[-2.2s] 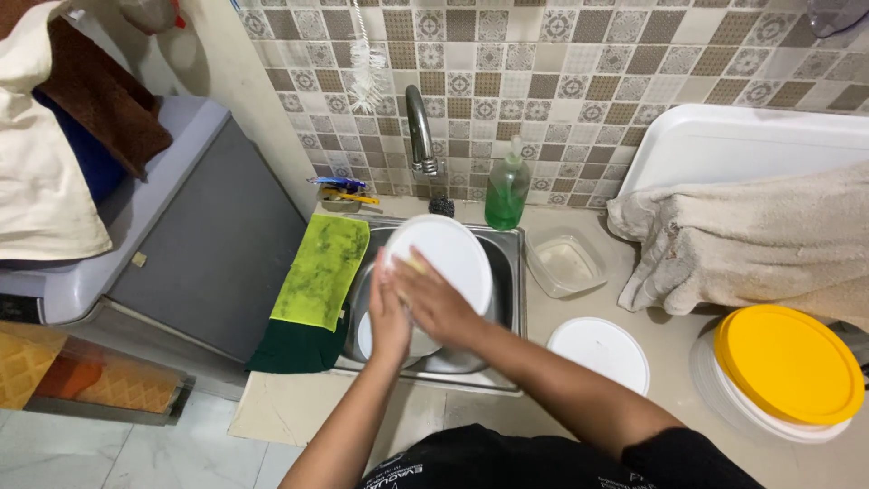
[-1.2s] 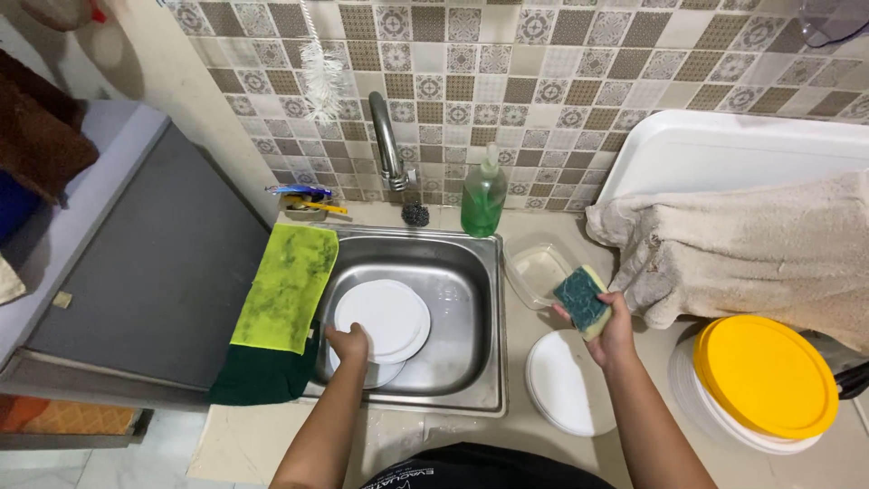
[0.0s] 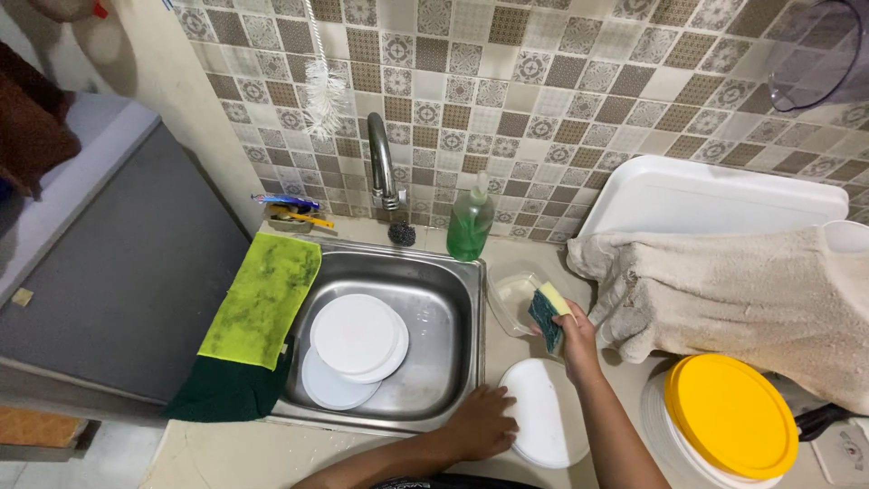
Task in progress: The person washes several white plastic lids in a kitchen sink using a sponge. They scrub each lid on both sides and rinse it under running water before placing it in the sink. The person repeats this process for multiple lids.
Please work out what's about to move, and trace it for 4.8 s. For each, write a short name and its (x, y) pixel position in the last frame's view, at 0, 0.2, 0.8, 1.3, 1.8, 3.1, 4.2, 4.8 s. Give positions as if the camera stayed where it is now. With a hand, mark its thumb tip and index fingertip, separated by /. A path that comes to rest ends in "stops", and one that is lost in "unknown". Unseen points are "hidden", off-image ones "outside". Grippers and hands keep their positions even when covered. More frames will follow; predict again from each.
yellow and green sponge: (549, 314) (545, 292) (516, 291) (535, 295) (539, 280) (390, 282) (378, 253) (374, 246)
plain white round lid: (545, 412) (545, 410) (540, 400) (557, 411) (495, 414) (381, 308) (379, 299) (376, 298)
left hand: (513, 439)/(512, 431) (504, 415)/(504, 399) (502, 396)/(497, 378) (525, 411)/(522, 390) (453, 399)/(467, 369) (348, 300)/(347, 286) (355, 297)/(349, 277) (351, 298)/(347, 275)
right hand: (559, 321)/(554, 299) (544, 310)/(550, 285) (511, 318)/(512, 282) (539, 285)/(528, 281) (544, 262)/(537, 271) (386, 305)/(375, 273) (378, 270)/(370, 241) (378, 265)/(367, 237)

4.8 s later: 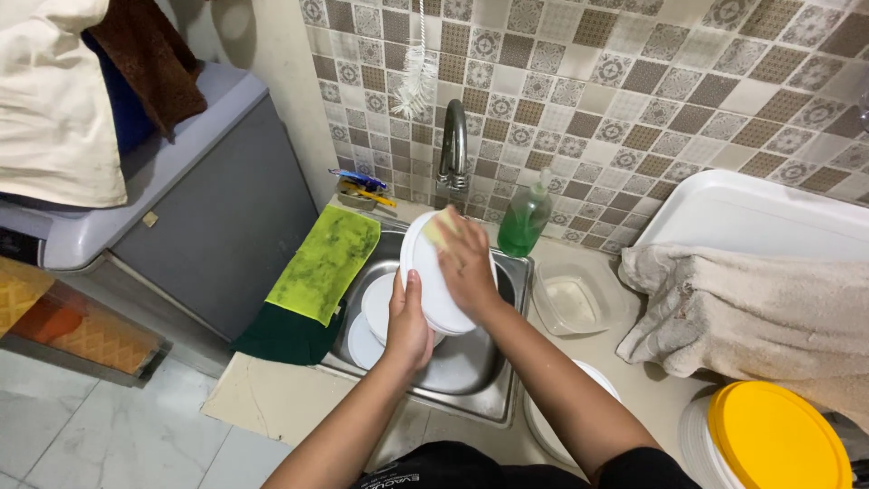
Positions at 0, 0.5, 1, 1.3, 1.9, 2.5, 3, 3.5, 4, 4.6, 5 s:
yellow and green sponge: (439, 231) (453, 244) (455, 239) (420, 249) (465, 226) (479, 218) (466, 222) (467, 224) (455, 236) (494, 213) (471, 228)
plain white round lid: (443, 273) (432, 265) (432, 274) (441, 279) (450, 275) (456, 271) (453, 266) (452, 275) (448, 273) (466, 265) (459, 271)
left hand: (413, 275)/(410, 255) (415, 277)/(411, 255) (401, 275)/(399, 261) (428, 285)/(423, 262) (444, 295)/(446, 274) (448, 299)/(451, 283) (443, 295)/(449, 273) (442, 308)/(446, 284) (451, 291)/(451, 279) (439, 309)/(452, 282) (452, 293)/(458, 274)
right hand: (439, 249)/(433, 222) (453, 258)/(447, 230) (456, 247)/(455, 233) (404, 265)/(403, 238) (477, 223)/(461, 226) (492, 204)/(481, 221) (469, 212)/(461, 228) (477, 214)/(465, 234) (465, 222)/(453, 241) (509, 206)/(493, 216) (485, 215)/(471, 231)

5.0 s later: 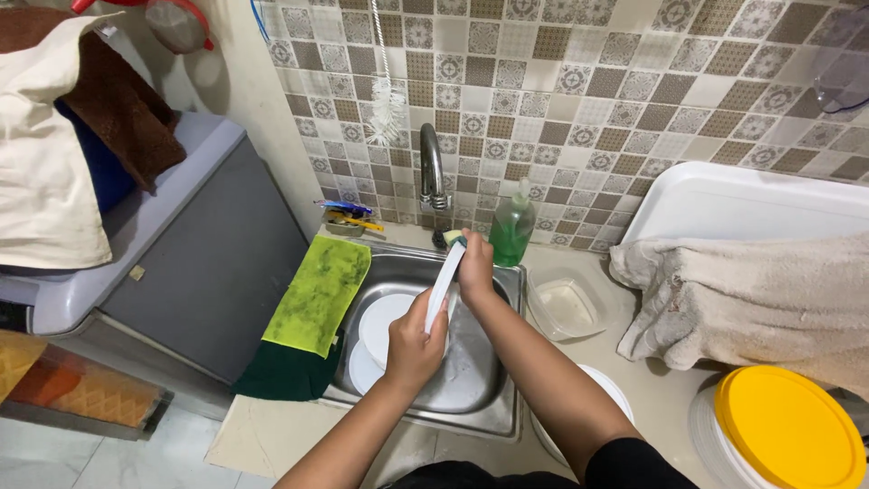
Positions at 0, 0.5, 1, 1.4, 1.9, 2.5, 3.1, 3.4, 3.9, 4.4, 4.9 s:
yellow and green sponge: (455, 240) (437, 261) (484, 242) (501, 247) (424, 280) (449, 250) (395, 274) (447, 245) (492, 266) (613, 286) (556, 290)
plain white round lid: (444, 287) (458, 283) (444, 295) (458, 308) (450, 261) (428, 281) (439, 271) (440, 293) (386, 284) (388, 321) (398, 322)
left hand: (439, 309)/(443, 290) (454, 333)/(461, 306) (417, 355)/(414, 306) (407, 313)/(409, 293) (397, 279)/(405, 262) (378, 295)/(383, 277) (382, 289)/(382, 269) (397, 306)/(394, 287) (331, 310)/(340, 296) (362, 332)/(348, 334) (372, 347)/(346, 339)
right hand: (467, 227)/(456, 244) (461, 235)/(438, 252) (490, 265)/(472, 260) (508, 253)/(489, 250) (426, 302)/(413, 275) (455, 265)/(451, 232) (398, 297)/(391, 256) (448, 264)/(451, 221) (515, 249)/(484, 242) (632, 270)/(614, 267) (550, 318)/(562, 277)

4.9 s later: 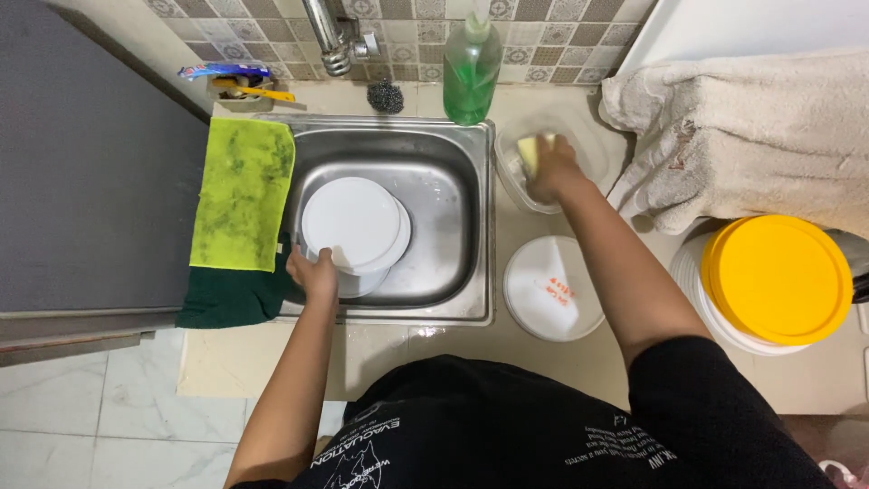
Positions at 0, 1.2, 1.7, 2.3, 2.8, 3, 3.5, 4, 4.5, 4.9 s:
yellow and green sponge: (534, 153) (563, 136) (564, 139) (386, 171) (332, 195) (370, 145) (371, 135) (364, 147) (345, 191) (352, 210)
white lid with red writing: (555, 288) (559, 285) (551, 278) (420, 182) (340, 164) (364, 187) (370, 192) (369, 202) (355, 214) (371, 231)
left hand: (330, 250)/(299, 244) (517, 259)/(511, 251) (512, 259)/(517, 254) (365, 179)/(382, 163) (280, 180)/(298, 157) (314, 189)/(329, 169) (332, 189)/(344, 170) (351, 205)/(345, 184) (369, 217)/(373, 200) (379, 245)/(382, 209)
right hand: (526, 189)/(540, 136) (560, 137)/(567, 127) (562, 128)/(569, 115) (397, 199)/(369, 172) (340, 220)/(314, 195) (374, 167)/(359, 135) (378, 158)/(364, 133) (373, 164)/(357, 127) (338, 212)/(331, 177) (361, 208)/(344, 203)

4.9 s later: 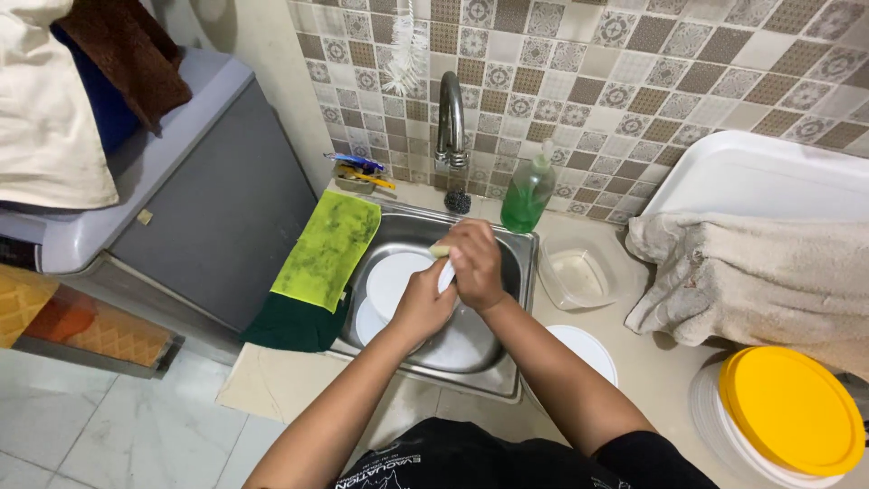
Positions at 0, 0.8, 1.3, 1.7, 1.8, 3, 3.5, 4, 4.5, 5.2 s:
yellow and green sponge: (443, 250) (476, 252) (439, 212) (443, 236) (438, 238) (438, 262) (440, 238) (424, 249) stops
white lid with red writing: (447, 273) (448, 258) (429, 254) (447, 250) (447, 248) (431, 235) (418, 278) stops
left hand: (448, 288)/(455, 261) (431, 295)/(434, 274) (426, 267)/(427, 272) (428, 286)/(427, 271) (429, 289)/(424, 272) (420, 275)/(412, 262) (401, 273)/(386, 258) (397, 269)/(402, 251) (404, 275)/(411, 275) (411, 285)/(413, 284)
right hand: (453, 247)/(435, 245) (489, 224)/(472, 233) (451, 209)/(437, 217) (472, 223)/(442, 233) (467, 227)/(439, 237) (447, 234)/(427, 242) (442, 231)/(444, 212) (414, 267)/(419, 227) (419, 262)/(422, 225) (426, 258)/(424, 224)

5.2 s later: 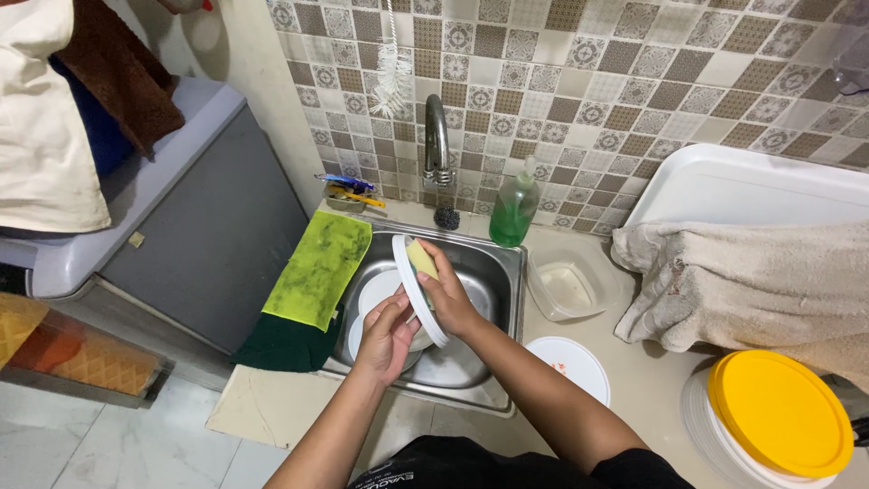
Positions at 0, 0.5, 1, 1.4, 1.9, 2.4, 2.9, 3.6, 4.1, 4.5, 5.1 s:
yellow and green sponge: (422, 262) (425, 265) (429, 277) (427, 286) (437, 287) (438, 285) (437, 283) (435, 278) stops
white lid with red writing: (418, 291) (421, 291) (421, 295) (417, 279) (427, 279) (428, 277) stops
left hand: (408, 300)/(409, 299) (411, 301)/(413, 298) (411, 300)/(412, 297) (412, 297)/(410, 290) (421, 297)/(417, 292) (421, 297)/(421, 293) (425, 298)/(427, 295) (423, 298)/(420, 295) (423, 290)/(429, 283) (431, 291)/(434, 285) (430, 297)/(430, 290)
right hand: (421, 273)/(419, 241) (419, 281)/(421, 243) (413, 314)/(421, 250) (413, 317)/(426, 258) (419, 314)/(434, 260) (420, 314)/(435, 261) (423, 312)/(433, 258) (423, 298)/(434, 259) (430, 303)/(437, 256) (431, 297)/(436, 254) (434, 296)/(433, 256)

